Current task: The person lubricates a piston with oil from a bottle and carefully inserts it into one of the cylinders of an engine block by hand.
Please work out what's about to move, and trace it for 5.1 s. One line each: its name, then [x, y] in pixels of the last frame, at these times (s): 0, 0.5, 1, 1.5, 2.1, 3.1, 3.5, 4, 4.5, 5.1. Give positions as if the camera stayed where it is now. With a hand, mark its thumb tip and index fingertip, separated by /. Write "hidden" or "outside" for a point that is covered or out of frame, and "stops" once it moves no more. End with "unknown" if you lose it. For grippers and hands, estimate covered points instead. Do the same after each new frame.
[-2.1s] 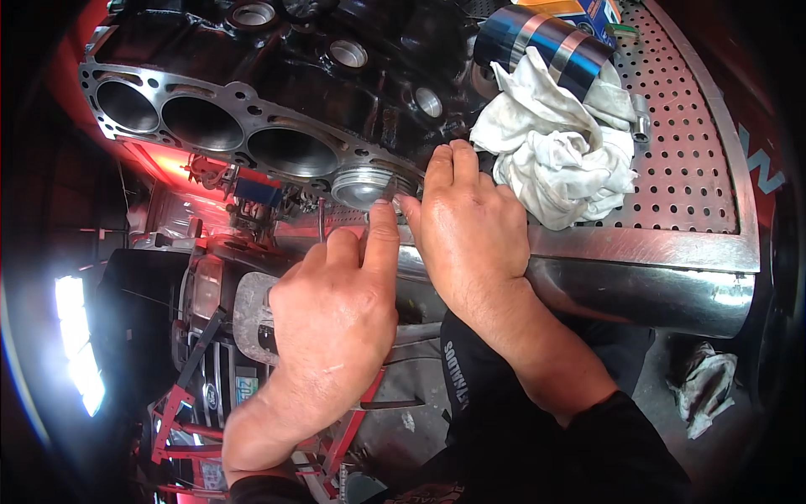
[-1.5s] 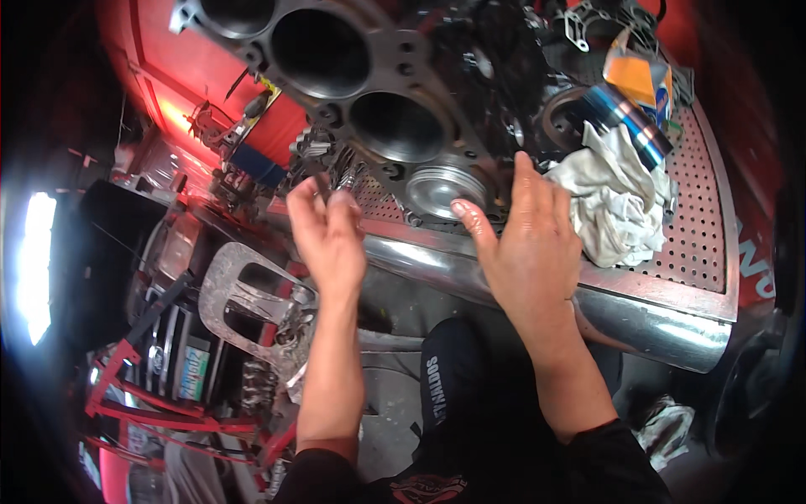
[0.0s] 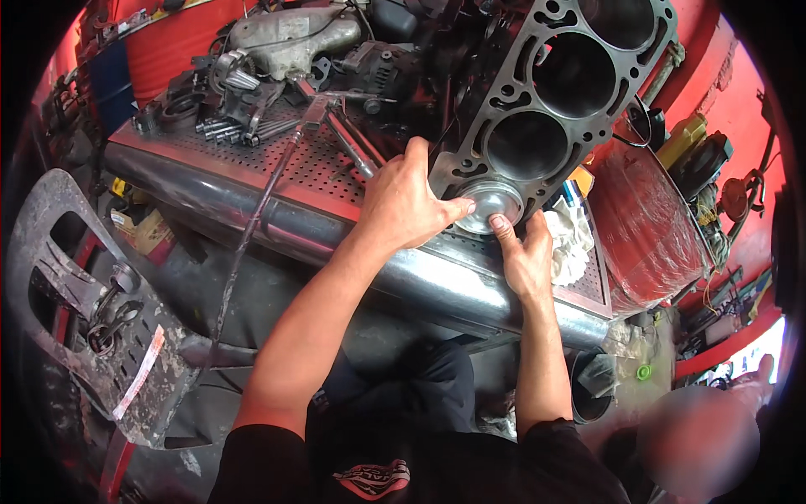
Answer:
silver piston: [486, 205] [491, 208] [500, 207] [485, 202] [503, 199] [517, 207] [511, 207] [494, 210] stops
left hand: [459, 204]/[425, 157] [493, 197]/[433, 162] [465, 218]/[435, 155] [408, 231]/[413, 239] [454, 294]/[443, 250] [481, 274]/[456, 215] [464, 273]/[456, 213] [412, 229]/[455, 179] [418, 215]/[461, 179] [418, 201]/[475, 172]
right hand: [489, 215]/[508, 212] [514, 194]/[518, 197] [486, 230]/[516, 205] [460, 220]/[491, 157] [486, 210]/[500, 159] [513, 217]/[563, 180] [501, 222]/[545, 185] [488, 228]/[543, 184] [475, 227]/[534, 180] [472, 230]/[529, 181]

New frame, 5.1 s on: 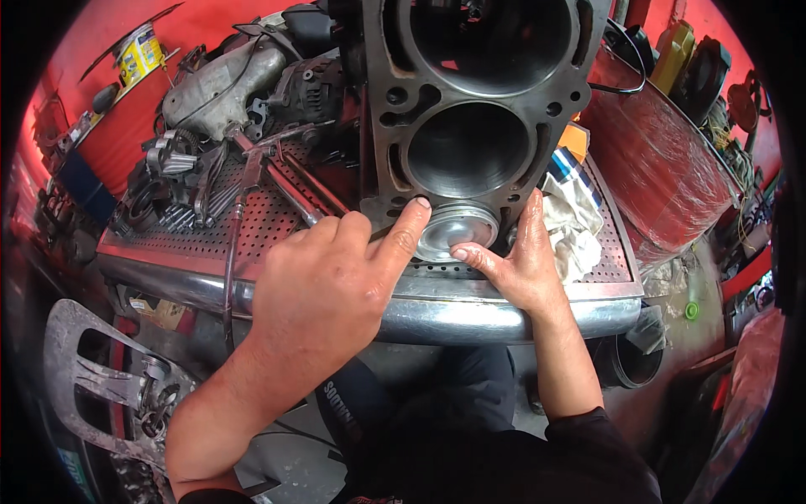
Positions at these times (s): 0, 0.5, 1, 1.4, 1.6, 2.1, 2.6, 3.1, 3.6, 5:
silver piston: [455, 233] [457, 232] [457, 233] [461, 233] [460, 233] [491, 231] [478, 232] [475, 236] [473, 235] [433, 225]
left hand: [361, 261]/[418, 203] [365, 258]/[422, 200] [391, 258]/[452, 194] [389, 239]/[440, 194] [394, 247]/[437, 193] [454, 280]/[498, 222] [438, 224]/[478, 196] [448, 235]/[477, 196] [434, 232]/[465, 189] [413, 329]/[403, 311]
right hand: [448, 255]/[505, 172] [449, 252]/[499, 177] [444, 247]/[496, 171] [444, 239]/[493, 175] [443, 235]/[491, 174] [446, 227]/[497, 170] [441, 232]/[494, 168] [432, 232]/[487, 168] [439, 232]/[492, 167] [438, 226]/[487, 166]

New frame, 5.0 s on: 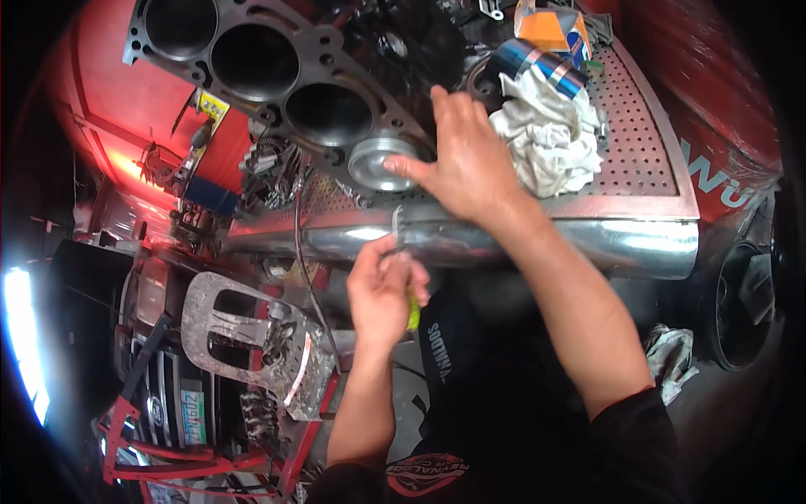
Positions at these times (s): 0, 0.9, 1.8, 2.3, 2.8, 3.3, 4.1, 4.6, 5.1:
silver piston: [383, 164] [392, 168] [390, 167] [389, 163] [386, 165] [419, 159] [428, 160] [434, 160] [440, 156]
small screwdriver with yellow-green handle: [407, 280] [419, 201] [413, 205] [387, 218] [362, 231] hidden hidden hidden hidden
left hand: [404, 252]/[401, 238] [424, 214]/[409, 186] [421, 214]/[400, 188] [427, 190]/[422, 194] [369, 240]/[358, 221] [369, 205]/[355, 164] [368, 218]/[358, 172] [364, 220]/[358, 177] [365, 209]/[356, 172]
right hand: [398, 162]/[442, 95] [414, 164]/[431, 128] [414, 160]/[427, 124] [409, 152]/[428, 115] [406, 158]/[436, 90] [427, 162]/[442, 92] unknown

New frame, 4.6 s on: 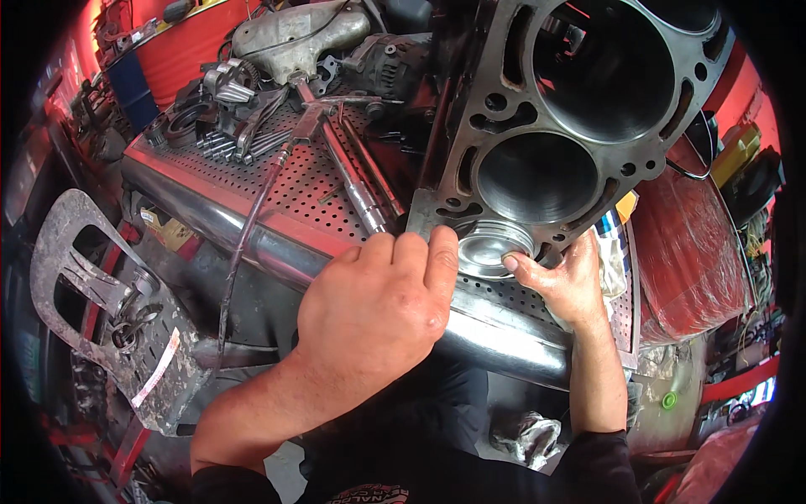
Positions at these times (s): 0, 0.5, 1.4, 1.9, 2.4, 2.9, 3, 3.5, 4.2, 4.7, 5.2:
silver piston: [492, 248] [493, 244] [509, 251] [513, 248] [504, 252] [498, 252] [498, 254] [497, 255] [491, 246] [480, 236] [491, 240]
small screwdriver with yellow-green handle: hidden hidden [330, 283] [338, 288] [320, 269] [317, 254] [317, 251] [311, 259] [321, 243] [310, 218] hidden
left hand: [410, 284]/[437, 231] [404, 264]/[434, 221] [433, 261]/[441, 235] [427, 261]/[442, 222] [432, 257]/[448, 223] [448, 245]/[448, 222] [433, 251]/[455, 217] [446, 250]/[449, 226] [448, 239]/[470, 213] [444, 232]/[462, 205] [477, 237]/[418, 184]
right hand: [503, 262]/[540, 205] [503, 261]/[541, 205] [508, 259]/[531, 222] [507, 258]/[540, 212] [491, 253]/[537, 202] [494, 243]/[525, 205] [486, 251]/[535, 203] [481, 254]/[538, 202] [470, 243]/[542, 183] [471, 233]/[542, 184] [493, 231]/[550, 191]

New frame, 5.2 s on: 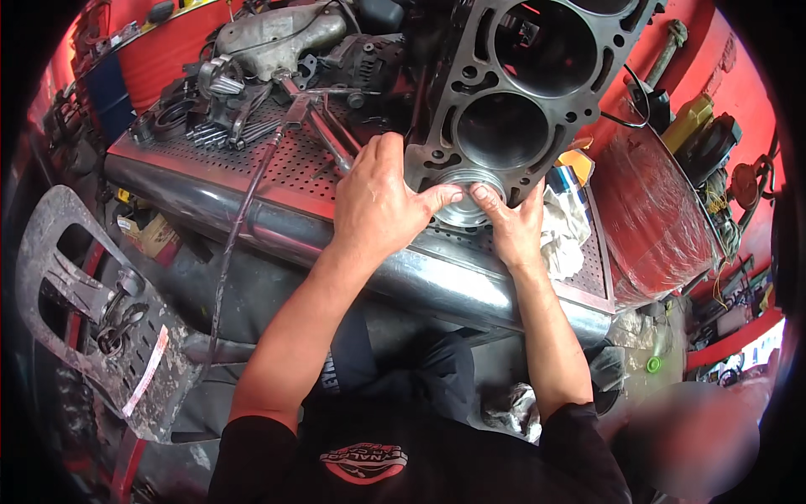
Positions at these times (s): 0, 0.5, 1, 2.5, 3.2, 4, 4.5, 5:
silver piston: [466, 199] [476, 193] [489, 191] [458, 204] [467, 200] [465, 199] [468, 195] [481, 201]
left hand: [454, 195]/[401, 153] [435, 218]/[395, 162] [401, 188]/[375, 165] [459, 297]/[440, 252] [471, 276]/[442, 222] [462, 278]/[430, 212] [421, 258]/[431, 196] [411, 243]/[438, 187]
right hand: [467, 191]/[513, 159] [459, 217]/[509, 161] [466, 214]/[507, 159] [466, 209]/[451, 186] [466, 219]/[467, 174] [460, 224]/[468, 176] [468, 207]/[507, 177] [472, 198]/[529, 168]

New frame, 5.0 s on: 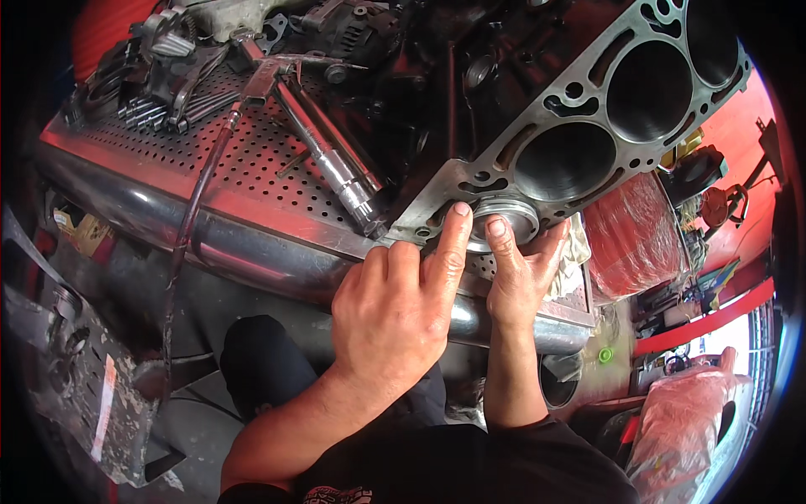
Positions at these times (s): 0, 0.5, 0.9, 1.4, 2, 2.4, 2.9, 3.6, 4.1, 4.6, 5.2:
silver piston: [500, 224] [500, 225] [499, 225] [489, 226] [489, 224] [492, 224] [486, 226] [479, 221] [486, 222] stops
left hand: [412, 271]/[458, 207] [423, 264]/[458, 204] [421, 260]/[457, 208] [412, 258]/[458, 200] [402, 263]/[456, 202] [409, 250]/[470, 199] [428, 226]/[480, 192] [402, 220]/[471, 184] [405, 211]/[496, 185] [442, 213]/[502, 180] [452, 235]/[506, 184]
right hand: [485, 217]/[545, 186] [478, 217]/[540, 189] [459, 236]/[560, 216] [436, 222]/[517, 199] [436, 239]/[515, 202] [444, 241]/[528, 201] [475, 229]/[517, 186] [468, 224]/[529, 185] [464, 219]/[528, 181] stops

